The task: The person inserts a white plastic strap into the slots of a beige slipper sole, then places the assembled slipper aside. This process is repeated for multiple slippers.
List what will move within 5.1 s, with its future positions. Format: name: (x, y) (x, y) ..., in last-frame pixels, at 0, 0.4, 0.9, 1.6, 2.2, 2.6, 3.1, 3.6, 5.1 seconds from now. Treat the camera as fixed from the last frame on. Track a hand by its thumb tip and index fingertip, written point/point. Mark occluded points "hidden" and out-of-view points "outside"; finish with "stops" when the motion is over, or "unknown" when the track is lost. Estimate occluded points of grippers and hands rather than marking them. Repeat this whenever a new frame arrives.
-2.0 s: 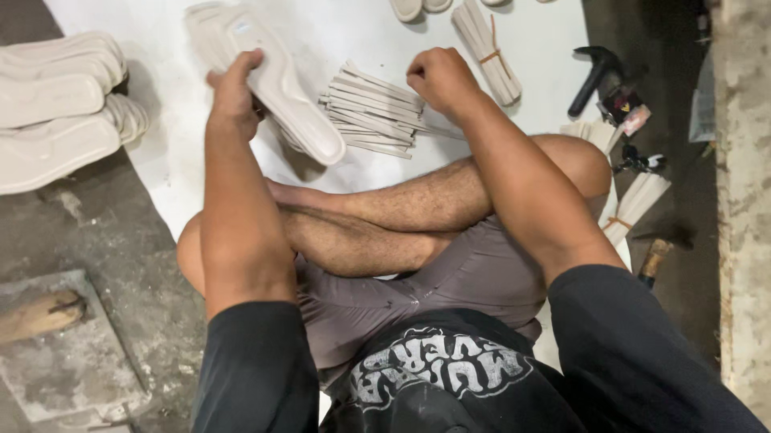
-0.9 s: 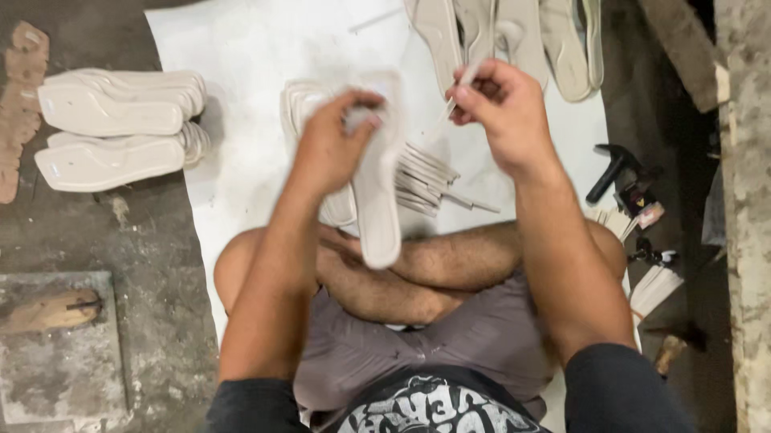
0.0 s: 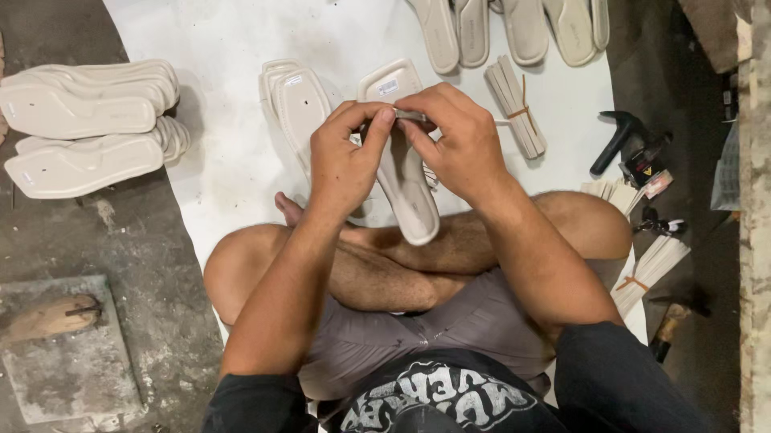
beige slipper sole: (400, 162) (385, 172) (395, 173) (407, 154) (408, 149) (403, 137) (409, 127) (406, 138) (402, 155)
white plastic strap: (412, 115) (487, 104) (422, 125) (407, 112) (421, 118) (430, 122) (442, 127) hidden hidden
left hand: (390, 112)/(392, 109) (383, 117)/(378, 119) (389, 123)/(388, 124) (387, 130)/(390, 95) (403, 140)/(391, 91) (410, 145)/(393, 91) (421, 165)/(409, 106) (392, 136)/(400, 105) (390, 132)/(391, 117)
right hand: (402, 125)/(401, 106) (400, 126)/(403, 117) (403, 130)/(400, 115) (411, 119)/(414, 112) (417, 117)/(418, 110) (415, 121)/(409, 106) (423, 116)/(438, 111) (419, 121)/(434, 109) (414, 139)/(418, 130)

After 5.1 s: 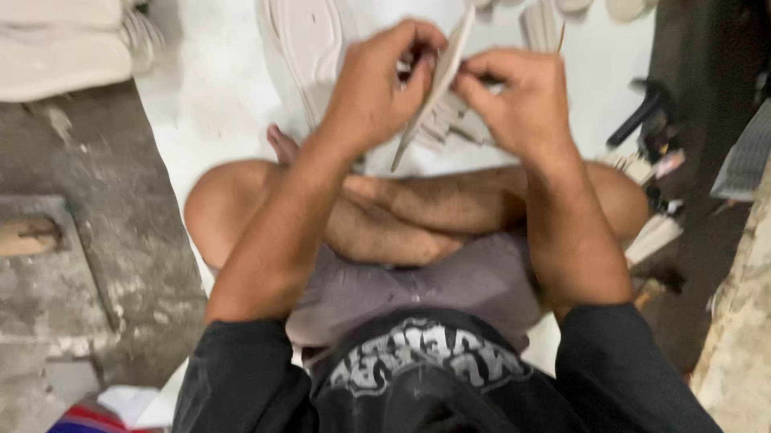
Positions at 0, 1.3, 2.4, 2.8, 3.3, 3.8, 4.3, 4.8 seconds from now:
beige slipper sole: (438, 87) (441, 106) (449, 87) (463, 64) (502, 32) (481, 72) (535, 336) (514, 232)
white plastic strap: hidden (423, 67) (451, 55) (473, 52) outside (458, 1) (515, 231) (458, 262)
left hand: (433, 54)/(440, 34) (442, 69)/(445, 56) (429, 47)/(437, 39) (455, 54)/(451, 34) (496, 61)/(496, 43) (475, 57)/(476, 43) (469, 344)/(482, 296) (523, 379)/(539, 382)
right hand: (457, 70)/(464, 61) (460, 76)/(462, 63) (465, 67)/(460, 51) (510, 43)/(514, 25) (503, 40)/(531, 32) (495, 57)/(524, 49) (728, 331)/(660, 279) (684, 387)/(640, 380)

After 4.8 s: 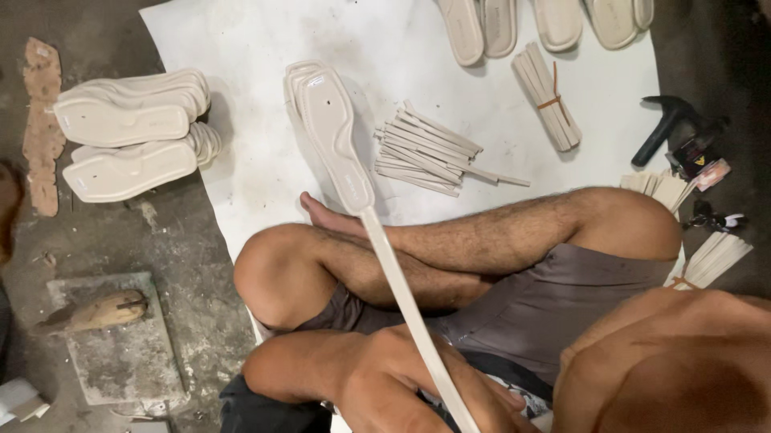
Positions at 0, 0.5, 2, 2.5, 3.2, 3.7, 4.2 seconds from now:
beige slipper sole: (464, 270) (446, 205) (428, 127) (431, 178) (430, 186) (345, 96) (360, 10)
white plastic strap: (412, 315) (411, 183) (425, 93) (390, 149) (386, 144) (316, 20) hidden
beige slipper sole: (336, 138) (336, 138) (336, 138) (336, 138) (336, 138) (336, 138) (358, 144)
left hand: (478, 427)/(506, 429) (413, 201)/(406, 131) (418, 126)/(403, 76) (429, 150)/(440, 105) (431, 151)/(447, 116) (323, 55)/(308, 47) (349, 90)/(311, 86)
right hand: (621, 429)/(596, 423) (490, 212)/(488, 177) (443, 117)/(450, 110) (483, 124)/(474, 102) (461, 135)/(452, 121) (409, 155)/(406, 146) (403, 28)/(406, 17)

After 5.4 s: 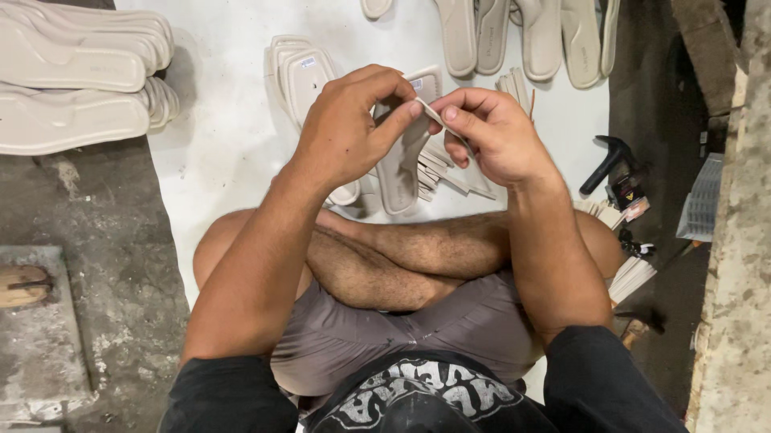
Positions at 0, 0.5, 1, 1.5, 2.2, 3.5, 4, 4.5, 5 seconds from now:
beige slipper sole: (401, 147) (401, 129) (439, 142) (493, 177) (467, 207) (455, 130) (441, 119) (463, 109) (450, 122)
white plastic strap: (443, 125) (470, 98) (442, 116) (454, 108) (466, 111) (477, 120) (461, 100) (481, 104) (480, 113)
left hand: (415, 105)/(408, 101) (392, 62)/(389, 83) (425, 103)/(425, 92) (425, 103)/(420, 96) (416, 96)/(411, 100) (429, 99)/(439, 49) (443, 99)/(441, 57) (435, 103)/(458, 66) (440, 105)/(456, 68)
right hand: (448, 111)/(434, 111) (473, 107)/(468, 94) (457, 130)/(448, 114) (443, 118)/(449, 100) (429, 122)/(433, 104) (434, 109)/(445, 91) (444, 96)/(447, 86) (445, 92)/(479, 80) (455, 105)/(482, 95)

